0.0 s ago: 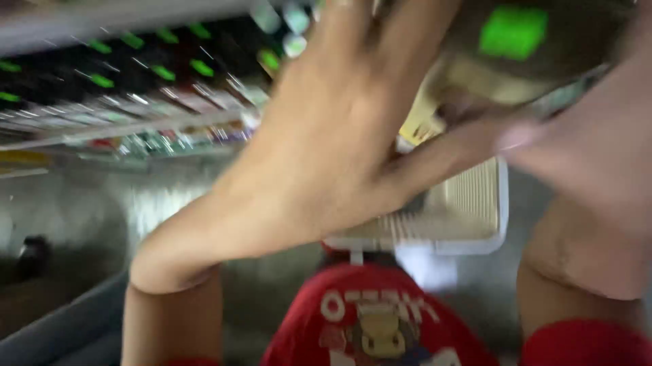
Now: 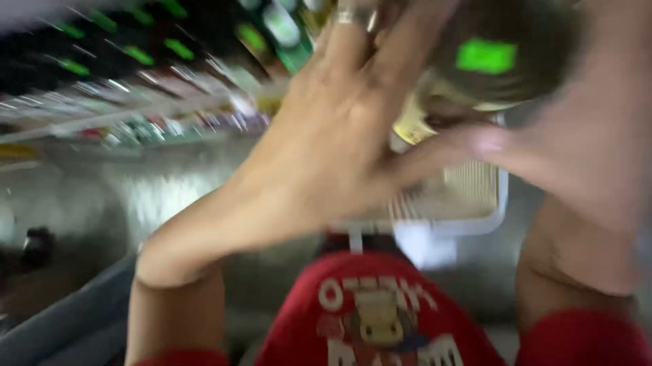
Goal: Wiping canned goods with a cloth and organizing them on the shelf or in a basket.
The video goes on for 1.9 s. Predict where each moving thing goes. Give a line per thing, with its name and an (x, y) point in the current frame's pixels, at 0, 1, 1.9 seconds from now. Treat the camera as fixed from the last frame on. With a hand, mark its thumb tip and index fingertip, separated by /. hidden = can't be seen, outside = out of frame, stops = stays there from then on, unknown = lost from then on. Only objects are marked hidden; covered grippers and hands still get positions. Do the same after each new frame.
dark-lidded can with yellowish label and green price sticker: (484, 69) hidden outside
left hand: (468, 131)/outside (406, 140)/(409, 132) outside
right hand: (432, 143)/(548, 23) (397, 151)/(400, 147) outside

